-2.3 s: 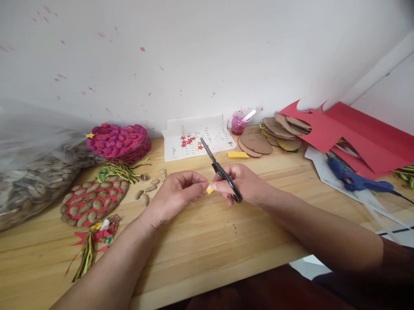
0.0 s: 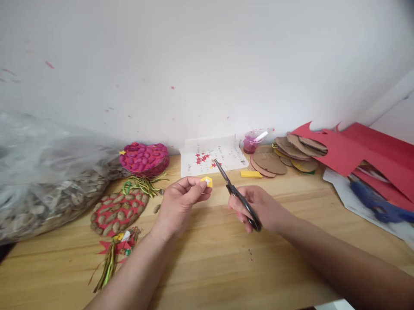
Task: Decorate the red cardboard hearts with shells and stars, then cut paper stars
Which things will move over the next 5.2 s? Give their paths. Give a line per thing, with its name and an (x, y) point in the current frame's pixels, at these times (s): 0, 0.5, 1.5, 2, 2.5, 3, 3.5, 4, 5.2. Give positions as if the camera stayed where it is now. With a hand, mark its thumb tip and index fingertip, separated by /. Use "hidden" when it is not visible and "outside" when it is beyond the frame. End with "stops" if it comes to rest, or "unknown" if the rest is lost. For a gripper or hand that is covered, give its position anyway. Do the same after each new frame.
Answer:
black-handled scissors: (235, 193) (228, 211) (227, 209) (229, 205) (228, 206) stops
small yellow paper piece with star template: (208, 182) (197, 176) (203, 171) (206, 169) (205, 171) stops
left hand: (208, 183)/(205, 186) (197, 176)/(196, 181) (205, 172)/(203, 177) (208, 168)/(208, 174) (205, 171)/(206, 177) (206, 170)/(206, 176) (206, 170)/(207, 176) (206, 171)/(207, 177) (203, 172)/(206, 178)
right hand: (225, 207)/(238, 211) (216, 230)/(229, 227) (215, 213)/(233, 223) (217, 208)/(233, 219) (216, 210)/(233, 220) (215, 213)/(233, 220) (216, 210)/(230, 220) (215, 212)/(234, 222) (213, 212)/(233, 222)

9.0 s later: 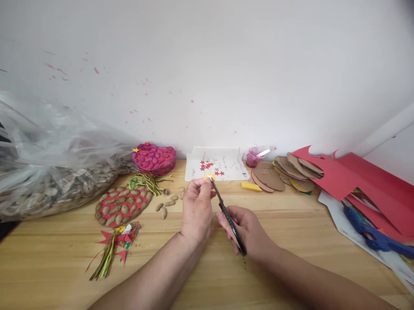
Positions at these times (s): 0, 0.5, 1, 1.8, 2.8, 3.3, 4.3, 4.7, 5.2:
black-handled scissors: (226, 214) (227, 214) (226, 213) (226, 214) (226, 214) (227, 214) (251, 187) (245, 190) (248, 188)
small yellow paper piece with star template: (210, 177) (211, 177) (210, 178) (210, 178) (211, 178) (212, 178) (234, 198) (234, 204) (234, 200)
left hand: (210, 176)/(210, 184) (210, 177)/(210, 184) (209, 177)/(209, 184) (209, 178)/(210, 184) (211, 179)/(210, 186) (211, 178)/(211, 185) (237, 198)/(228, 203) (236, 204)/(227, 207) (236, 199)/(230, 203)
right hand: (215, 213)/(229, 229) (215, 214)/(229, 228) (215, 213)/(228, 228) (215, 213)/(229, 231) (214, 216)/(231, 230) (213, 218)/(230, 231) (238, 201)/(239, 202) (234, 208)/(239, 207) (234, 203)/(241, 203)

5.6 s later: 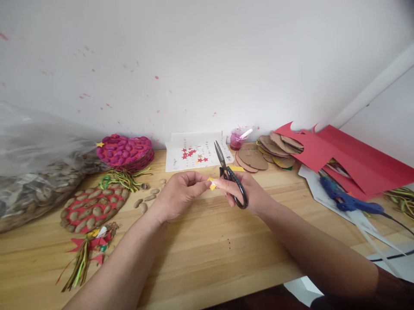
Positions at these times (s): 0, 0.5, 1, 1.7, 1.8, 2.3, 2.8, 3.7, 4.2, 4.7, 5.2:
black-handled scissors: (227, 172) (254, 205) (250, 212) (251, 210) (250, 209) (250, 209) (250, 209) (250, 210) (249, 209) (251, 207) (243, 205)
right hand: (213, 184)/(221, 190) (248, 215)/(260, 222) (244, 228)/(269, 223) (246, 227)/(267, 221) (246, 226)/(268, 219) (245, 224)/(269, 218) (243, 222)/(267, 218) (241, 222)/(266, 219) (241, 222)/(267, 216) (244, 218)/(265, 216) (234, 216)/(254, 216)

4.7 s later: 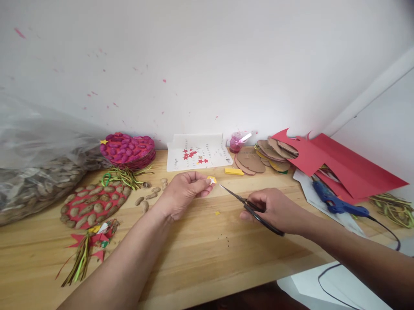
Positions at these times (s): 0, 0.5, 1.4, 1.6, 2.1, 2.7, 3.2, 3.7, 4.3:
black-handled scissors: (249, 206) (242, 204) (240, 205) stops
right hand: (242, 216)/(263, 214) (233, 214)/(252, 214) (231, 215)/(250, 218) stops

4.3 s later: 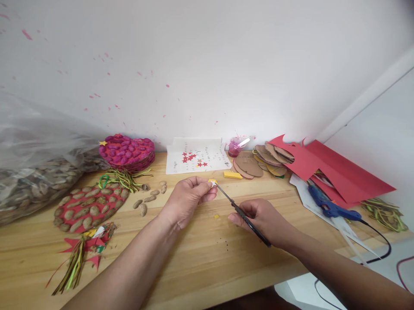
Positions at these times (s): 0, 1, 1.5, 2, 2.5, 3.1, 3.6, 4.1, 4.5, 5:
black-handled scissors: (239, 210) (239, 209) (238, 209) (247, 213) (257, 216) (259, 214) (260, 216) (237, 194) (233, 198) (243, 184)
small yellow paper piece with star template: (213, 183) (212, 182) (213, 182) (215, 184) (218, 192) (219, 196) (220, 196) (225, 209) (224, 212) (226, 192)
left hand: (220, 182)/(210, 187) (219, 181)/(211, 186) (219, 181)/(211, 186) (220, 185)/(214, 187) (222, 192)/(216, 192) (224, 196)/(217, 196) (224, 198)/(216, 197) (223, 215)/(220, 212) (223, 216)/(219, 216) (225, 188)/(224, 195)
right hand: (230, 219)/(252, 222) (231, 220)/(252, 221) (232, 220)/(246, 223) (240, 225)/(258, 225) (252, 230)/(273, 228) (255, 230)/(274, 228) (257, 230)/(276, 227) (230, 215)/(229, 211) (227, 216)/(232, 216) (227, 198)/(232, 197)

